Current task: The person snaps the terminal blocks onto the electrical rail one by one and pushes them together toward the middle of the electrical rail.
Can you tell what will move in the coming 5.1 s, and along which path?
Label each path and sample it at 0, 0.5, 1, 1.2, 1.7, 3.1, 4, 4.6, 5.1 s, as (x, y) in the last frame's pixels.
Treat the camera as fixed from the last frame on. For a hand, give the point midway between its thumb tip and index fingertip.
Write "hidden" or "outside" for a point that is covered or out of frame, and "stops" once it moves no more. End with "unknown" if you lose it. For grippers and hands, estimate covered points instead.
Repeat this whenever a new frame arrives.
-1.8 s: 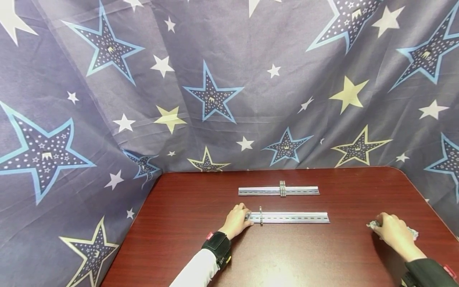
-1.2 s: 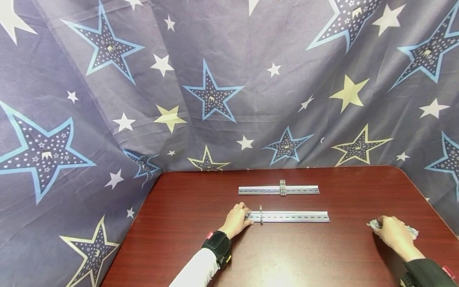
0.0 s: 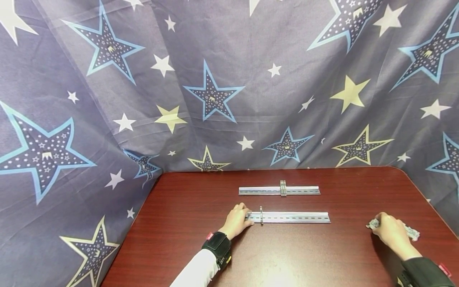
grey terminal block: (375, 226) (374, 229) (372, 229) (366, 227) (353, 222) (311, 214) (287, 214) (277, 215) (274, 216)
right hand: (366, 223) (364, 225) (361, 225) (356, 223) (343, 218) (305, 210) (280, 209) (271, 212) (268, 212)

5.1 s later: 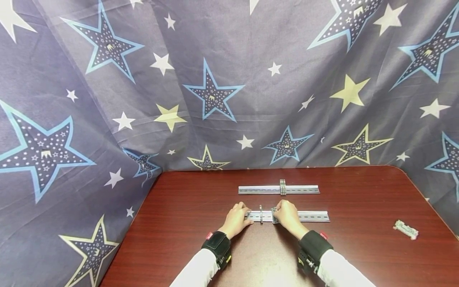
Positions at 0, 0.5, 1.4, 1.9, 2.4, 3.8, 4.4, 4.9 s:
right hand: (268, 211) (268, 211) (265, 205) (264, 203) (265, 204) (275, 207) (297, 205) (316, 206)

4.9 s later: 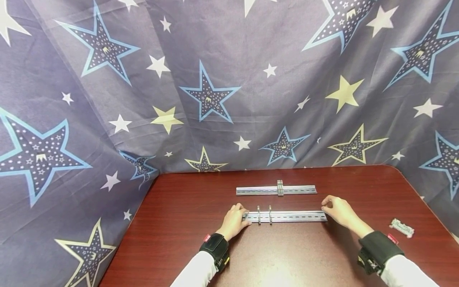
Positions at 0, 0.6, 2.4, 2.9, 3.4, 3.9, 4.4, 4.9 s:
grey terminal block: (402, 228) (402, 228) hidden hidden (393, 223) (392, 226) (384, 224) (366, 219)
right hand: (313, 206) (344, 211) unknown

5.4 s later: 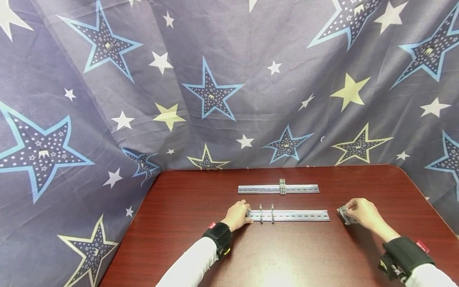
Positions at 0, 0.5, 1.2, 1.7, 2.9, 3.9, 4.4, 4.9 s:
grey terminal block: (346, 214) (327, 211) (305, 211) (294, 212) (285, 213) stops
right hand: (337, 210) (318, 207) (297, 207) (287, 209) (279, 209) (277, 203) (276, 202) (274, 205)

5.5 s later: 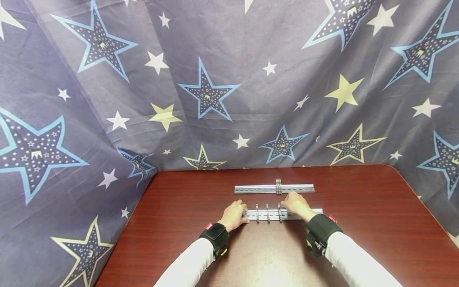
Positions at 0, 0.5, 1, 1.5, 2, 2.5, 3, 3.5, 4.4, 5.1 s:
left hand: (239, 216) (239, 216) (239, 216) (239, 216) (239, 216) (242, 208) (264, 203) (271, 209) stops
right hand: (277, 203) (286, 202) (294, 205) (296, 211) (296, 213) stops

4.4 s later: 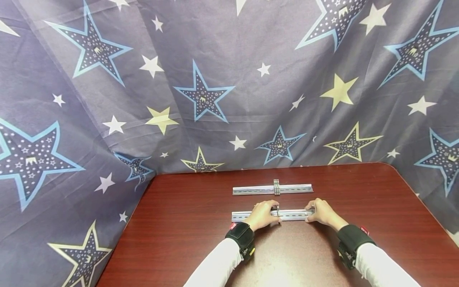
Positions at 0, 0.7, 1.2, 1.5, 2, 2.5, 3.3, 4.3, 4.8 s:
grey terminal block: (266, 214) (266, 214) (266, 214) (266, 214) (266, 214) (267, 214) (269, 214) (275, 213) (278, 213)
left hand: (271, 211) (272, 211) (272, 211) (272, 211) (264, 206) (260, 209) (261, 212) (268, 212) (270, 212)

